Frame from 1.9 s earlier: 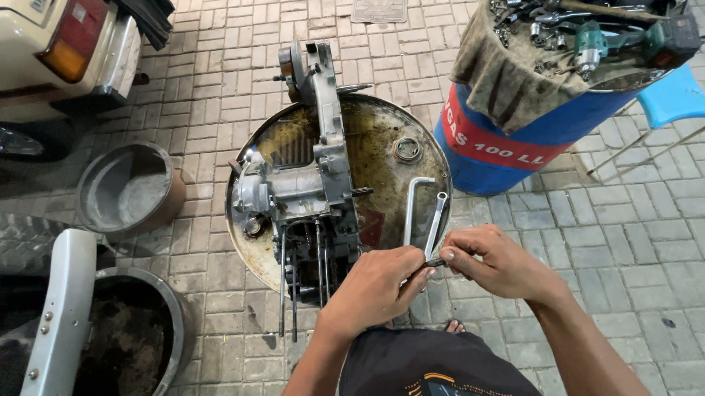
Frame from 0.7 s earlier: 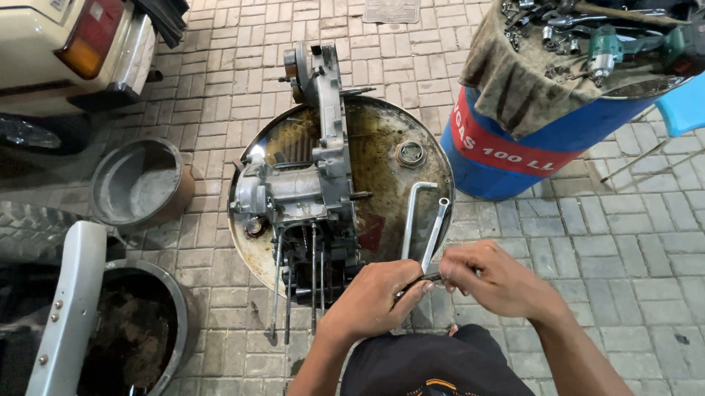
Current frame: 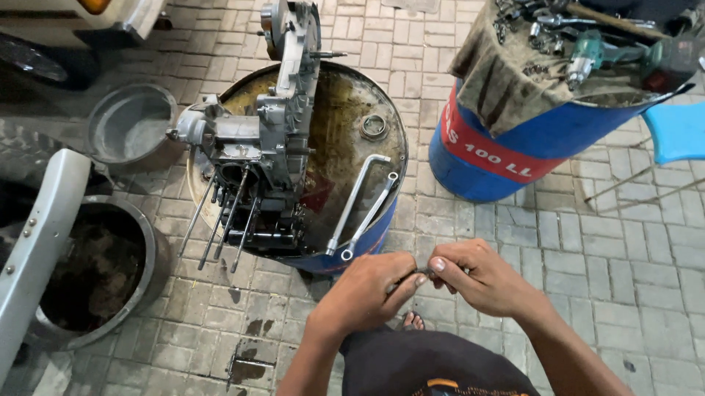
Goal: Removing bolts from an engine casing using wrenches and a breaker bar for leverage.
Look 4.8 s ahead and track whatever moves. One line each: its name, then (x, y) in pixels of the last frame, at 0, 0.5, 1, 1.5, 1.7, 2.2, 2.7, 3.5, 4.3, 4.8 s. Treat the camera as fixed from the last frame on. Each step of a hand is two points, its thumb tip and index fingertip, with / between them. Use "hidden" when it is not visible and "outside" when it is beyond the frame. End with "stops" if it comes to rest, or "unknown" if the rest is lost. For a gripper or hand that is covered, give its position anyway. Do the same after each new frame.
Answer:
dark metal bolt: (419, 274) (492, 303) (504, 275) (503, 166) (502, 139) (518, 97) (538, 71) (560, 55) (597, 77) (605, 85)
left hand: (418, 277)/(397, 284) (500, 313)/(474, 317) (505, 283)/(491, 284) (500, 167)/(486, 168) (504, 138)/(492, 139) (524, 95)/(513, 96) (554, 61)/(551, 68) (577, 47)/(571, 59) (609, 93)/(604, 87) (597, 96)/(593, 91)
right hand: (427, 266)/(431, 277) (501, 299)/(531, 312) (511, 271)/(521, 287) (509, 152)/(514, 176) (507, 126)/(515, 151) (523, 91)/(538, 114) (562, 32)/(555, 30) (578, 41)/(570, 42) (621, 82)/(607, 98) (620, 89)/(616, 85)

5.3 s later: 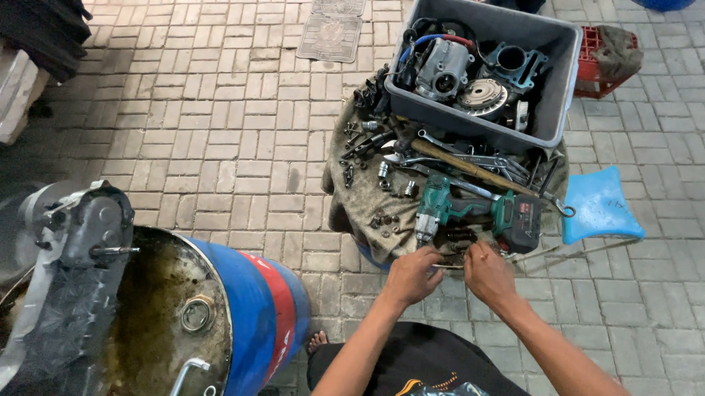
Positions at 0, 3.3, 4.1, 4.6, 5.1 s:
L-shaped silver socket wrench: (180, 381) (180, 381) (180, 381) (180, 381) (195, 392)
right hand: (466, 257)/(469, 256) (350, 145)/(349, 144) (335, 143)/(333, 136) (271, 305)/(256, 301) outside

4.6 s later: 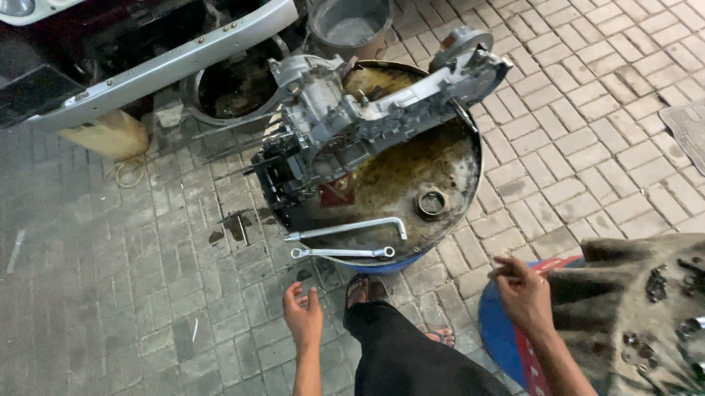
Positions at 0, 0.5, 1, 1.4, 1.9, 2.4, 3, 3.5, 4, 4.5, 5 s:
L-shaped silver socket wrench: (350, 227) (347, 228) (345, 229) (350, 251) (439, 254) (464, 288) (381, 318) (336, 266) (259, 290) (223, 288) (196, 311)
silver double-ended ring wrench: (343, 253) (343, 253) (343, 253) (340, 250) (323, 254) stops
left hand: (313, 290)/(300, 284) (287, 234)/(283, 230) (287, 241)/(279, 232) (302, 238)/(289, 248) (124, 263)/(125, 286) (354, 304)/(339, 269) (316, 272)/(329, 263) (254, 273)/(297, 242) (169, 269)/(208, 250) (88, 292)/(158, 247) outside/(110, 296)
right hand: (501, 276)/(493, 258) (337, 244)/(337, 228) (336, 233)/(339, 224) (330, 260)/(347, 250) (455, 277)/(469, 287) (364, 288)/(387, 300) (340, 348)/(330, 316) (336, 263)/(349, 293) (241, 290)/(273, 312) (222, 287)/(233, 323) (227, 302)/(248, 328)

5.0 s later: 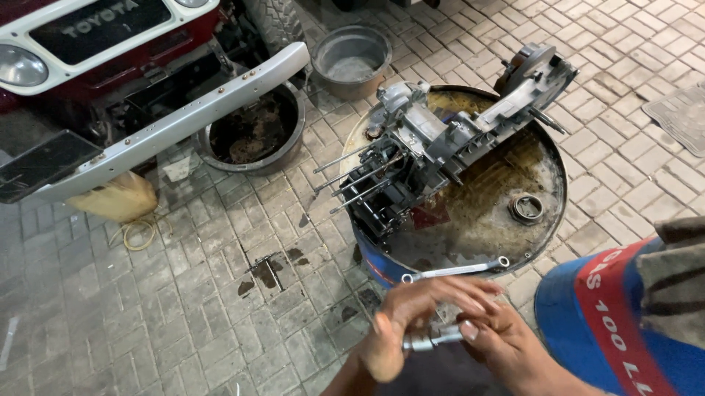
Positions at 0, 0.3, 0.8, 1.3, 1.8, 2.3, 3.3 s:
L-shaped silver socket wrench: (435, 340) (441, 357) (444, 334) (443, 297) (538, 308) (561, 270) (452, 267)
silver double-ended ring wrench: (455, 271) (455, 271) (455, 271) (455, 271) (460, 265) (482, 256) (360, 237)
left hand: (371, 320)/(481, 317) (419, 352)/(507, 327) (426, 327)/(489, 318) (417, 331)/(408, 339) (434, 285)/(435, 268) (445, 259)/(451, 266) (346, 264)/(353, 244)
right hand: (463, 325)/(486, 350) (461, 341)/(460, 344) (466, 328)/(442, 321) (476, 236)/(479, 262) (590, 250)/(579, 278) (526, 236)/(524, 231) (452, 210)/(456, 224)

